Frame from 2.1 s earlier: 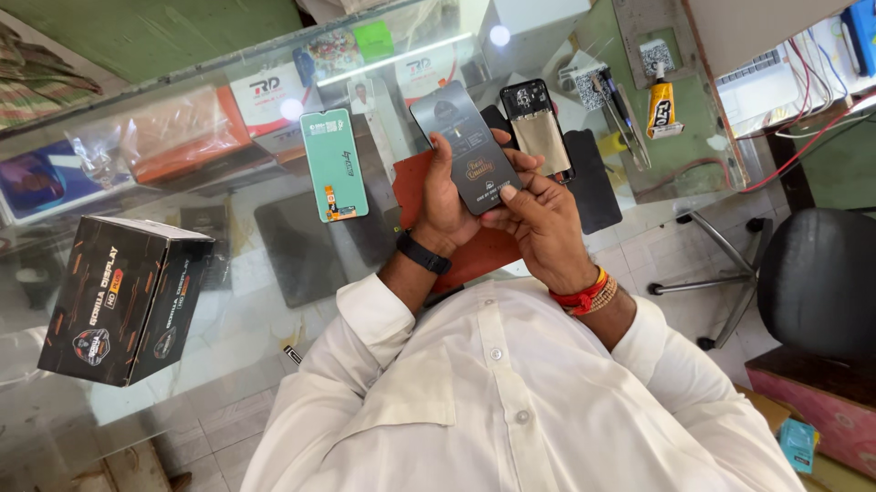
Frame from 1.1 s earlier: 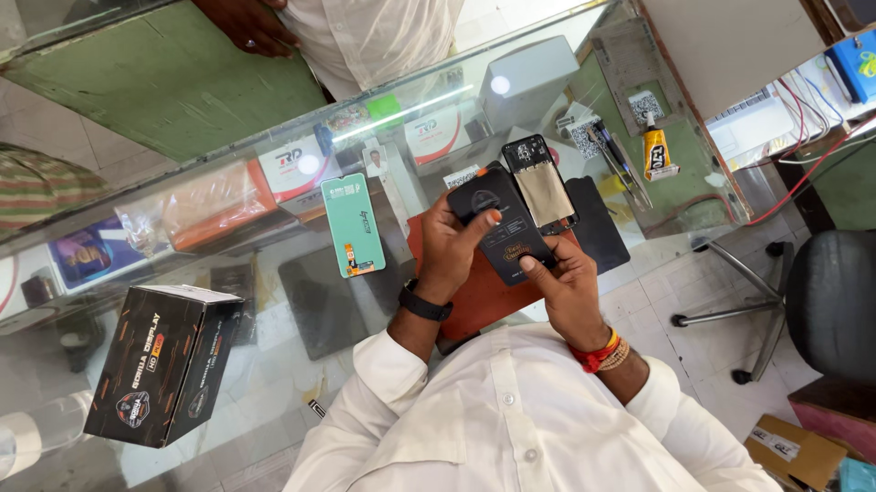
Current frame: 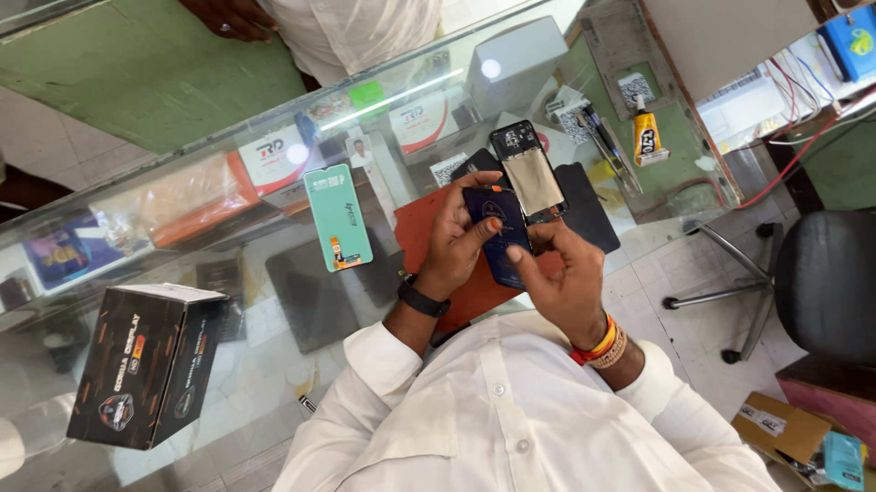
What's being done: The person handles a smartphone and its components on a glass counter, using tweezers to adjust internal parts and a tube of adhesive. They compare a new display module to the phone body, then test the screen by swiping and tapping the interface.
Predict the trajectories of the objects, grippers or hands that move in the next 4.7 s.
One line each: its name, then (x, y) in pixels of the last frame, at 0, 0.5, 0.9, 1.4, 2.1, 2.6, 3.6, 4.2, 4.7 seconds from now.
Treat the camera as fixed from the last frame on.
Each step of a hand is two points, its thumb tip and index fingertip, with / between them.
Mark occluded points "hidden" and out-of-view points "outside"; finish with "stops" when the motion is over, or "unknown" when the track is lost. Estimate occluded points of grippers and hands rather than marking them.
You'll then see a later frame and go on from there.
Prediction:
smartphone with printed display film: (500, 236) (511, 243) (512, 244) (510, 252) (470, 220) (476, 225) (453, 213) (460, 218) (460, 218)
left hand: (499, 221)/(493, 176) (519, 238)/(510, 209) (521, 239)/(512, 212) (519, 236)/(510, 210) (454, 189)/(450, 176) (462, 195)/(462, 177) (455, 196)/(480, 206) (455, 196)/(475, 179) (453, 197)/(481, 174)
right hand: (512, 247)/(525, 232) (537, 223)/(535, 211) (538, 227)/(536, 218) (533, 218)/(532, 216) (512, 244)/(498, 235) (507, 249)/(495, 237) (478, 268)/(478, 251) (485, 268)/(492, 261) (480, 275)/(488, 268)

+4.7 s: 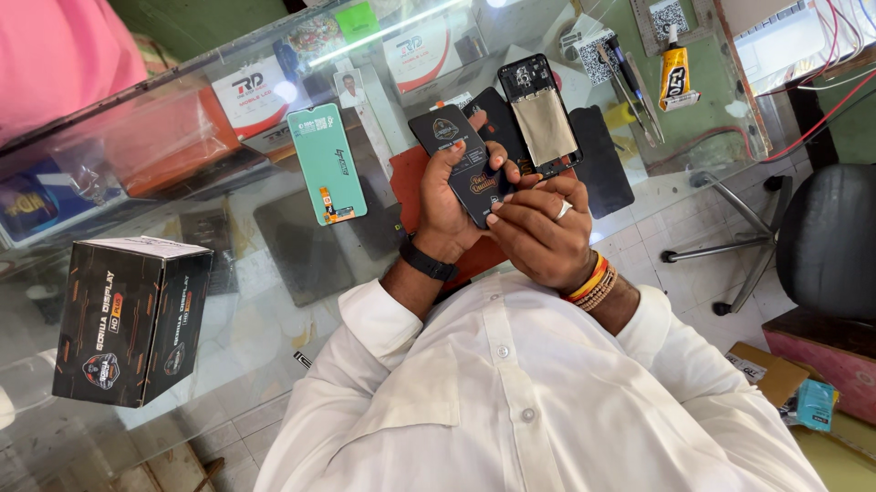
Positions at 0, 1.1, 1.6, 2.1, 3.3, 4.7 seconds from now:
smartphone with printed display film: (463, 165) (457, 166) (454, 165) (458, 165) (393, 130) (460, 153)
plain black phone back cover: (601, 163) (601, 163) (601, 163) (601, 163) (601, 163) (624, 156)
left hand: (455, 141)/(486, 115) (443, 153)/(479, 97) (448, 162)/(467, 94) (454, 159)/(474, 95) (408, 142)/(370, 54) (466, 158)/(485, 125)
right hand: (483, 230)/(493, 221) (496, 224)/(490, 216) (501, 221)/(497, 218) (507, 226)/(503, 213) (534, 179)/(594, 126) (545, 163)/(603, 107)

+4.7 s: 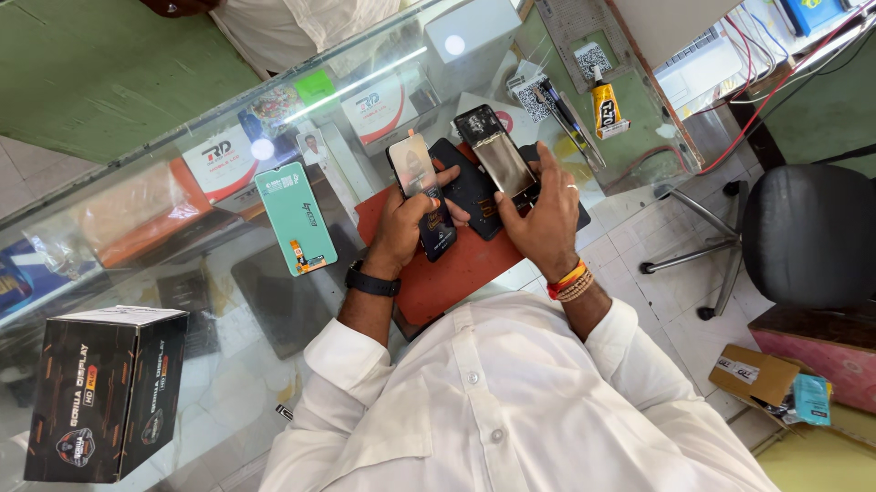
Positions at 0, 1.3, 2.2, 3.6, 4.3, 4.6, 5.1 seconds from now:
black phone frame with silver plate: (498, 157) (531, 141) (532, 127) (527, 152) stops
plain black phone back cover: (558, 187) (564, 144) (574, 137) stops
left hand: (427, 200)/(442, 167) (416, 197)/(416, 139) stops
right hand: (501, 197)/(544, 143) (557, 192)/(571, 142) (548, 175)/(573, 119) (530, 198)/(543, 169) (548, 172)/(550, 135) (561, 178)/(574, 165) (567, 172)/(574, 177)

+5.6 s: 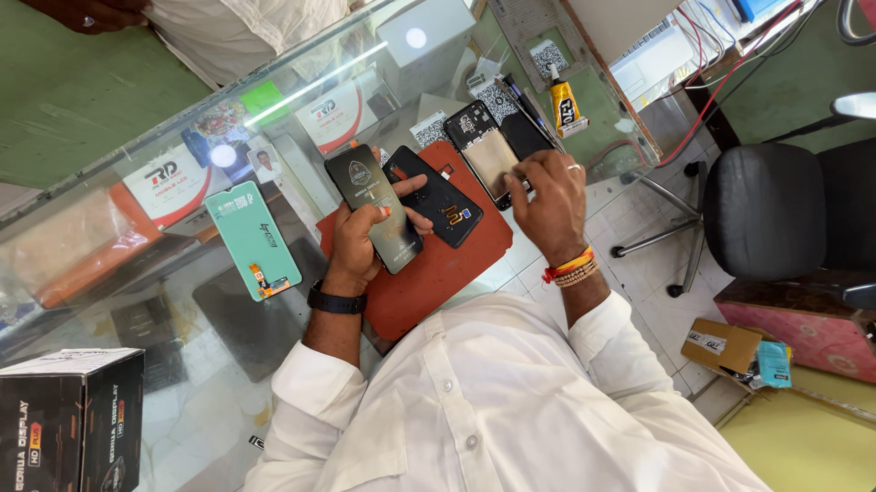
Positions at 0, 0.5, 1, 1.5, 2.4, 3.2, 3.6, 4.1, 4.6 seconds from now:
smartphone with printed display film: (372, 208) (370, 207) (362, 208) (364, 206) (363, 206) (353, 205) (349, 210) (352, 209) (361, 209)
left hand: (380, 210)/(374, 148) (376, 208)/(371, 147) (369, 214)/(364, 138) (369, 211)/(364, 138) (370, 210)/(363, 135) (353, 212)/(351, 132) (346, 218)/(355, 130) (295, 211)/(359, 130) (301, 214)/(374, 134)
right hand: (508, 178)/(517, 173) (508, 176)/(510, 158) (510, 165)/(512, 160) (503, 132)/(508, 134) (507, 136)/(510, 136) (508, 167)/(506, 176) (459, 207)/(470, 218) (424, 253)/(414, 238) (423, 243)/(405, 239)

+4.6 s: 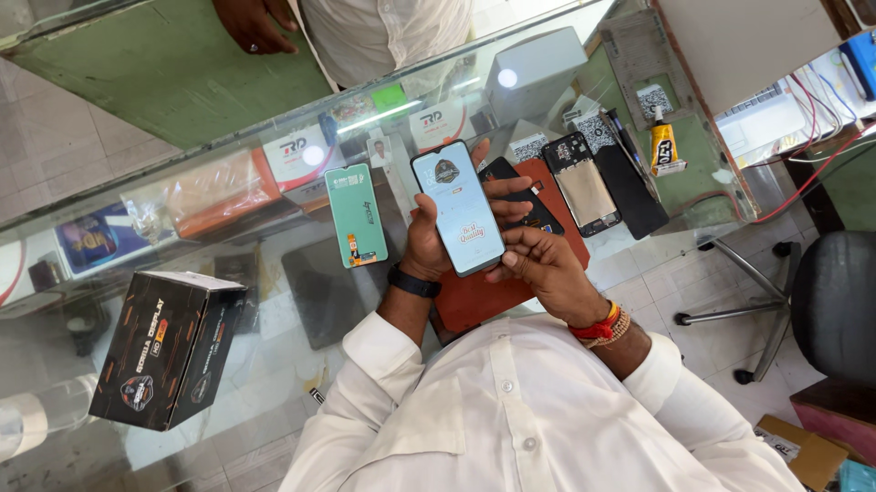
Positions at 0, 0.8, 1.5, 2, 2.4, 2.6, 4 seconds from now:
smartphone with printed display film: (458, 208) (462, 197) (468, 201) (476, 205) (456, 192) (452, 188) (434, 179)
left hand: (414, 198)/(486, 144) (413, 176)/(502, 168) (424, 175)/(506, 180) (431, 179)/(513, 193) (410, 168)/(494, 172) (406, 167)/(486, 164) (386, 166)/(461, 155)
right hand: (506, 252)/(488, 245) (509, 249)/(503, 238) (478, 308)/(497, 274) (511, 223)/(526, 197) (547, 217)/(541, 222) (516, 232)/(536, 241) (504, 238)/(501, 236)

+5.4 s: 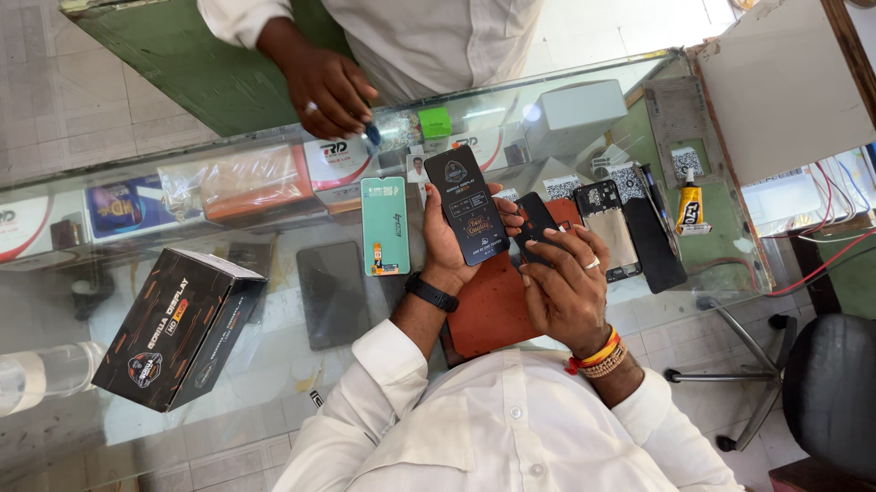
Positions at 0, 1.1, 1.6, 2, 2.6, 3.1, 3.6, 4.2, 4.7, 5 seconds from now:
right hand: (527, 270)/(527, 271) (466, 301)/(472, 243) (473, 292)/(492, 232) (476, 295)/(505, 258) (471, 310)/(502, 278) (460, 295)/(490, 256) (486, 285)/(516, 243) (477, 287)/(490, 230) (471, 290)/(481, 229) (465, 298)/(471, 234)

